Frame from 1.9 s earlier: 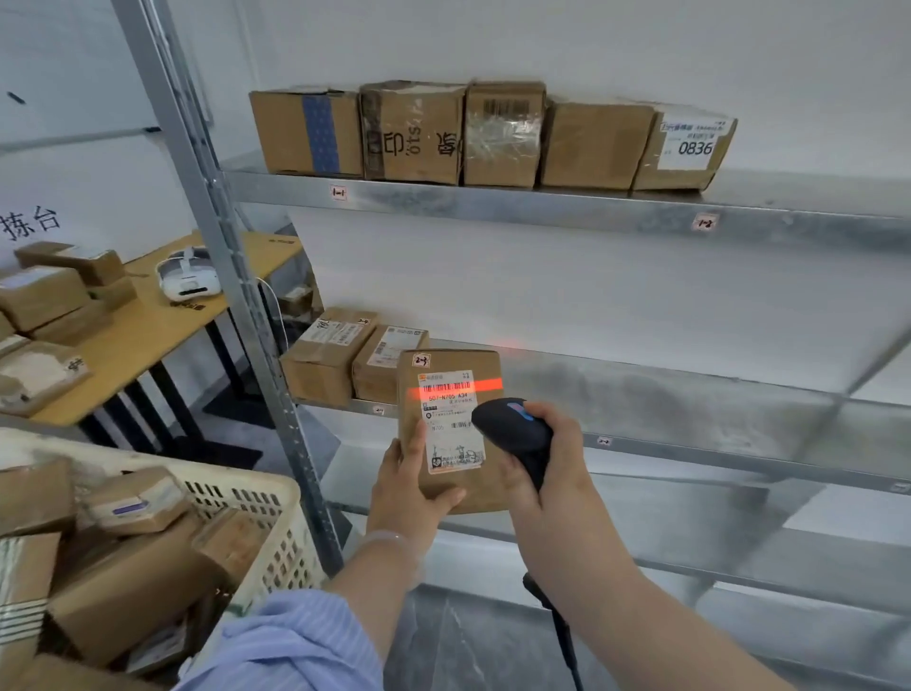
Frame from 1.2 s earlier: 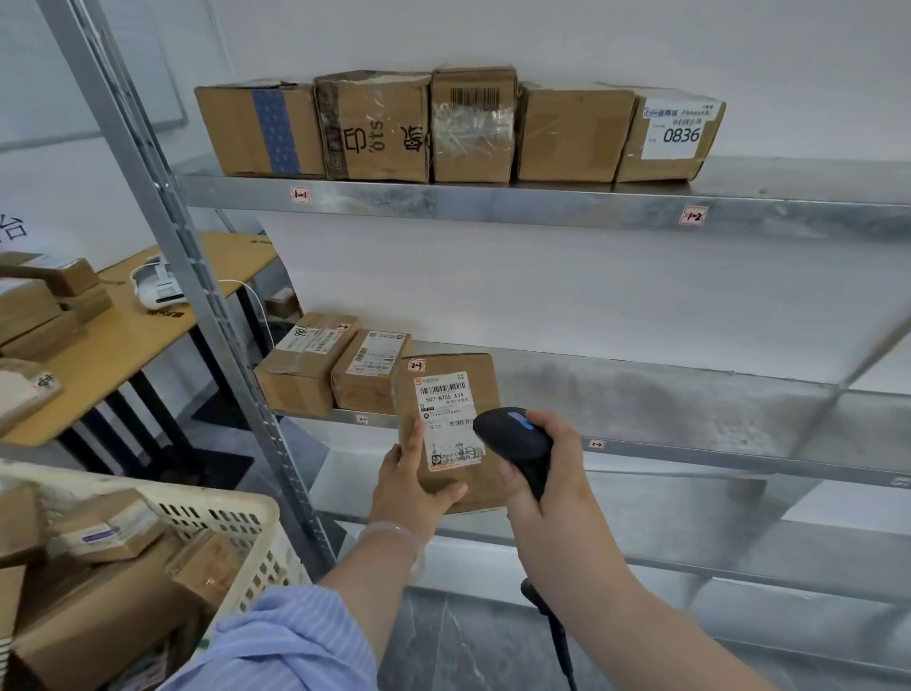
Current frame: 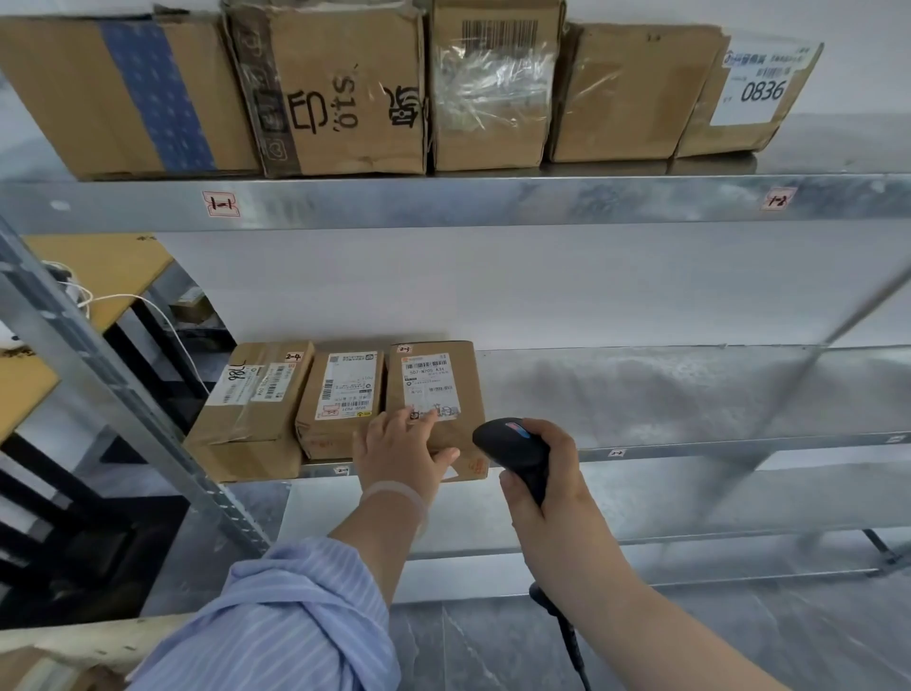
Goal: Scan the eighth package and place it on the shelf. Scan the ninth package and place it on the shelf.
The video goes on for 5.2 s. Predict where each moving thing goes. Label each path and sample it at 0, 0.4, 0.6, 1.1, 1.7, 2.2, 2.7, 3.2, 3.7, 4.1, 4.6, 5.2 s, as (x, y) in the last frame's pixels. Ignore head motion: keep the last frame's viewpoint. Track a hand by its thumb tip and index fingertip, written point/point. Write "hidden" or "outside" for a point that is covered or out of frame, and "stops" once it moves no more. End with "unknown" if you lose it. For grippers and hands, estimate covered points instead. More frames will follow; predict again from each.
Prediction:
black handheld barcode scanner: (517, 452) (516, 489) (508, 546) outside outside outside outside outside outside outside outside outside
left hand: (454, 441)/(430, 401) (447, 452)/(419, 406) (429, 509)/(392, 458) outside outside outside outside outside outside outside outside outside
right hand: (508, 473)/(518, 430) (509, 515)/(516, 466) (502, 570)/(507, 520) outside outside outside outside outside outside outside outside outside

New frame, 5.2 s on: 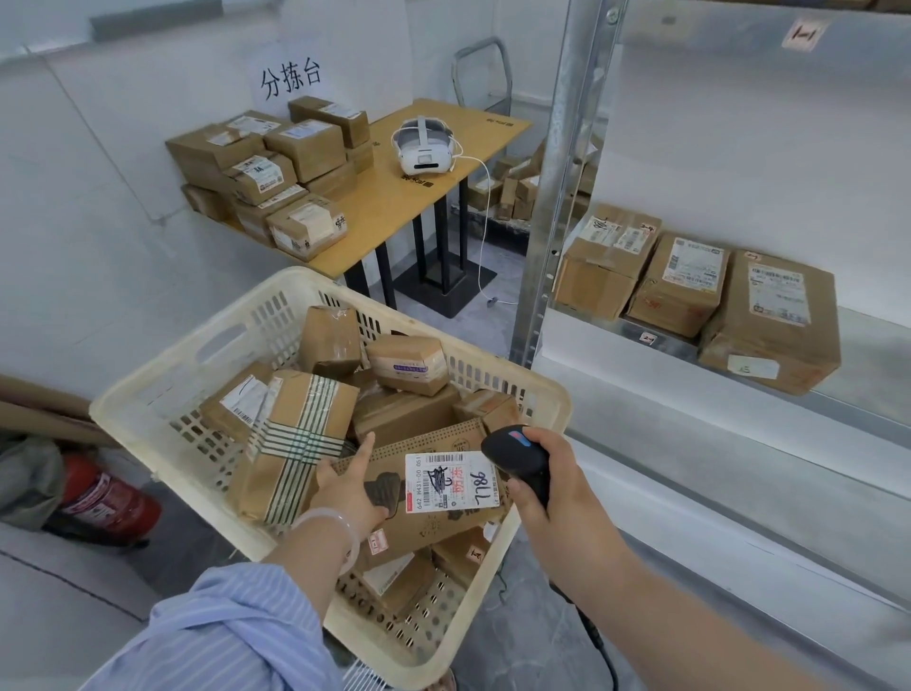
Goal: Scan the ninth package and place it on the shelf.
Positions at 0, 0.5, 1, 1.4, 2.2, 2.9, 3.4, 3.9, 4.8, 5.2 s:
black handheld barcode scanner: (521, 459) (522, 448) (567, 451) (768, 437) outside outside outside outside outside outside
printed cardboard box marked 7786: (424, 492) (423, 484) (409, 431) (514, 369) (776, 368) (870, 380) outside (881, 363) (872, 340) (875, 356)
left hand: (382, 511)/(368, 435) (369, 504)/(371, 440) (356, 465)/(338, 390) (476, 398)/(447, 312) (743, 398)/(731, 308) (860, 416)/(835, 327) outside/(902, 374) (908, 392)/(842, 357) outside/(902, 320) (833, 380)/(780, 324)
right hand: (510, 478)/(521, 436) (515, 468)/(522, 424) (550, 475)/(564, 425) (718, 465)/(799, 411) outside outside outside outside outside outside

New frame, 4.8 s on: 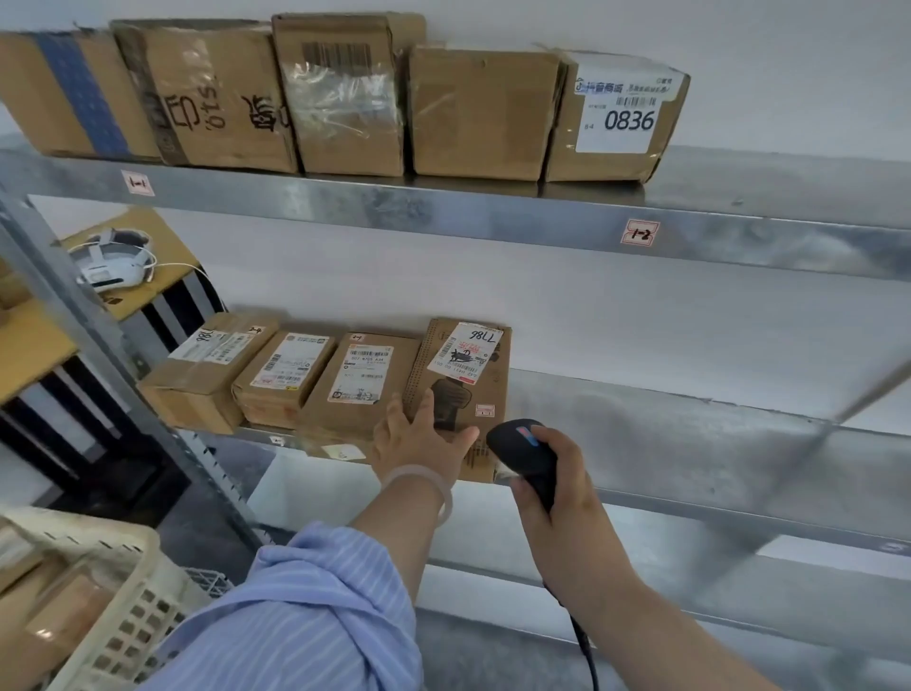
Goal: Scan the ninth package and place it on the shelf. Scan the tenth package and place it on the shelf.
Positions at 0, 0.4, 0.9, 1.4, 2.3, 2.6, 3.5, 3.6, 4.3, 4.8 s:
black handheld barcode scanner: (527, 453) (379, 477) outside outside outside outside (280, 493) (293, 492) (281, 444) (277, 440)
small box with purple tape and handwritten label: outside outside outside outside outside outside (265, 489) (278, 486) (287, 439) (309, 416)
left hand: (471, 423)/(424, 384) (326, 473)/(282, 427) (2, 617)/outside outside outside outside (246, 556)/(213, 468) (260, 559)/(225, 463) (259, 515)/(240, 428) (272, 490)/(259, 404)
right hand: (517, 480)/(530, 437) (376, 507)/(370, 458) (9, 633)/outside outside outside outside (277, 516)/(283, 469) (286, 513)/(295, 466) (271, 471)/(290, 418) (272, 461)/(279, 407)

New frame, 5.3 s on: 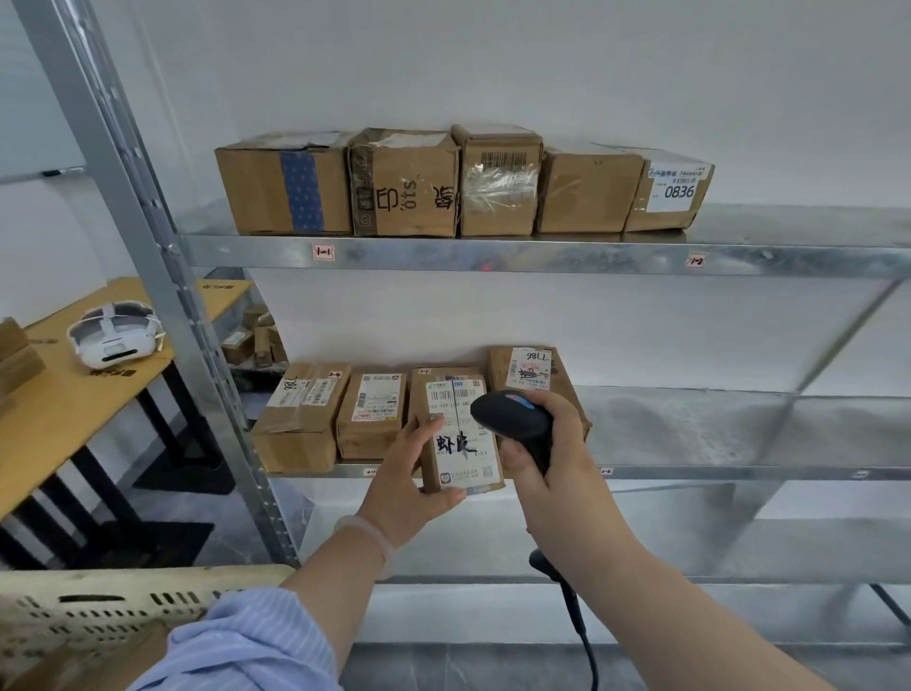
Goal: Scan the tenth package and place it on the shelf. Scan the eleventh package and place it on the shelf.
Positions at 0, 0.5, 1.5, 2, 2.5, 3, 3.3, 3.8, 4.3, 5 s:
black handheld barcode scanner: (518, 425) (539, 433) (735, 414) (692, 423) (669, 420) (674, 423) (676, 422) (587, 457) (347, 564) (252, 587)
small box with purple tape and handwritten label: (461, 435) (477, 444) (647, 421) (629, 437) (615, 433) (601, 421) (594, 410) stops
left hand: (459, 492)/(446, 422) (475, 501)/(462, 430) (662, 455)/(633, 397) (633, 451)/(619, 413) (634, 462)/(614, 423) (632, 466)/(610, 425) (614, 453)/(603, 411) (551, 494)/(523, 454) (296, 627)/(262, 580) (237, 644)/(224, 593)
right hand: (508, 442)/(519, 399) (531, 445)/(544, 406) (720, 425)/(741, 396) (686, 431)/(694, 406) (658, 429)/(675, 401) (664, 431)/(674, 406) (670, 433)/(676, 406) (583, 481)/(589, 442) (349, 592)/(340, 545) (260, 613)/(239, 573)

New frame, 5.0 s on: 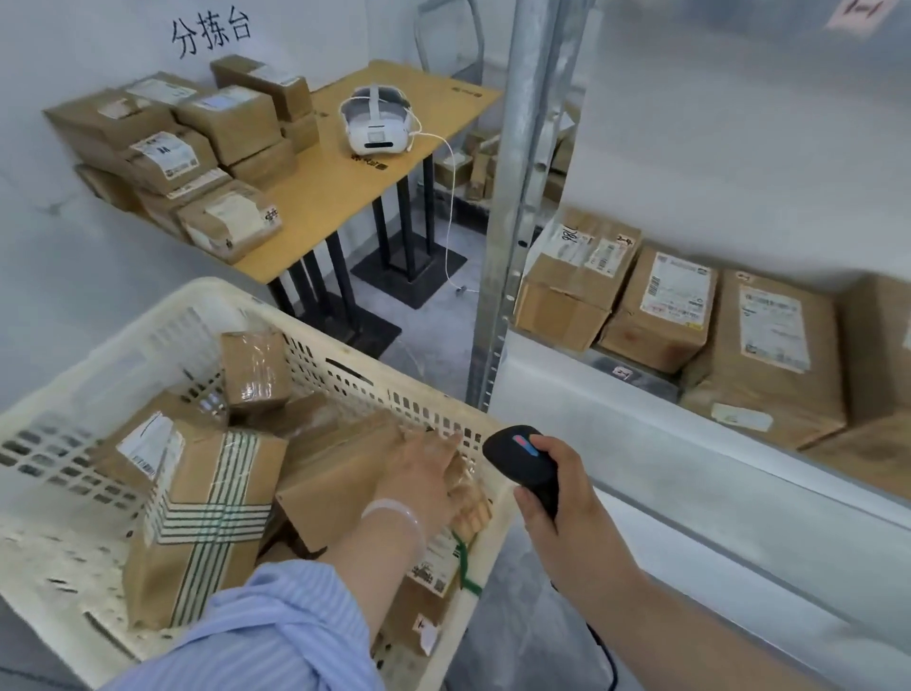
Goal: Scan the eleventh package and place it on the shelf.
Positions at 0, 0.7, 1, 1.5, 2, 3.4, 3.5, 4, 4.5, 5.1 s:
black handheld barcode scanner: (525, 462) (586, 482) (746, 503) outside outside outside outside outside outside outside
small taped brown box with white label: (458, 496) (443, 471) (613, 513) (909, 600) outside outside outside outside outside outside
left hand: (465, 480)/(458, 427) (426, 486)/(437, 445) (573, 542)/(592, 505) (860, 611)/(883, 545) outside outside outside outside outside outside
right hand: (518, 485)/(526, 447) (572, 503)/(592, 464) (719, 517)/(767, 471) outside outside outside outside outside outside outside

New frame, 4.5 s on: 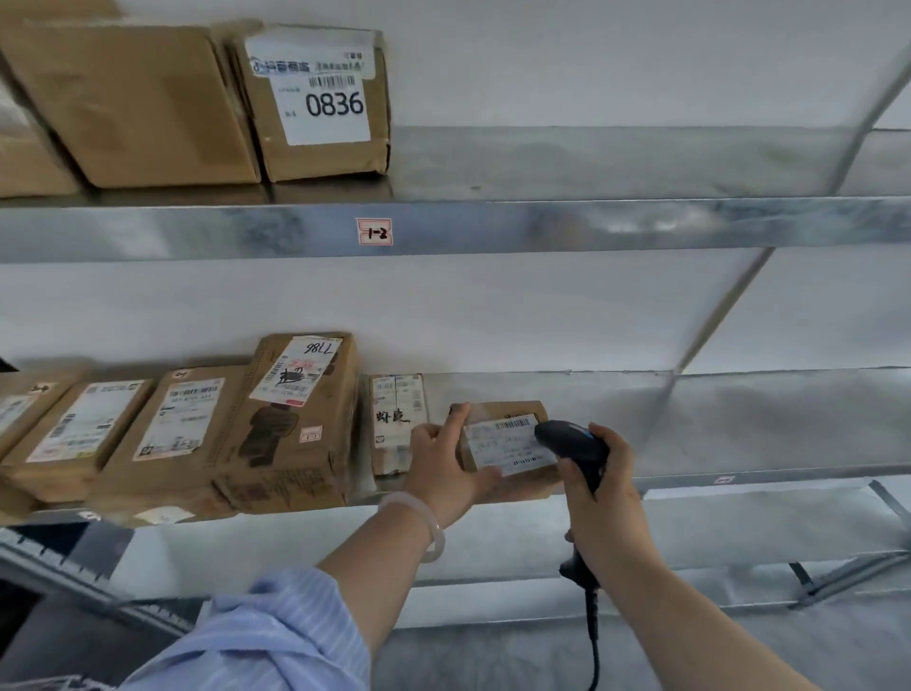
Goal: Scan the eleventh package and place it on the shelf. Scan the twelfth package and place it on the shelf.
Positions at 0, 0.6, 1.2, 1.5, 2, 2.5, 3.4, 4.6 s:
black handheld barcode scanner: (576, 449) (543, 424) (519, 406) (512, 425) (260, 529) outside outside outside
small taped brown box with white label: (508, 450) (486, 429) (468, 405) stops
left hand: (497, 464)/(465, 402) (486, 459)/(463, 411) (477, 455)/(461, 407) (467, 457)/(455, 407) (225, 575)/(203, 512) outside outside outside
right hand: (569, 459)/(590, 427) (536, 439)/(547, 408) (510, 418)/(522, 385) (506, 444)/(516, 406) (270, 562)/(242, 519) outside outside outside

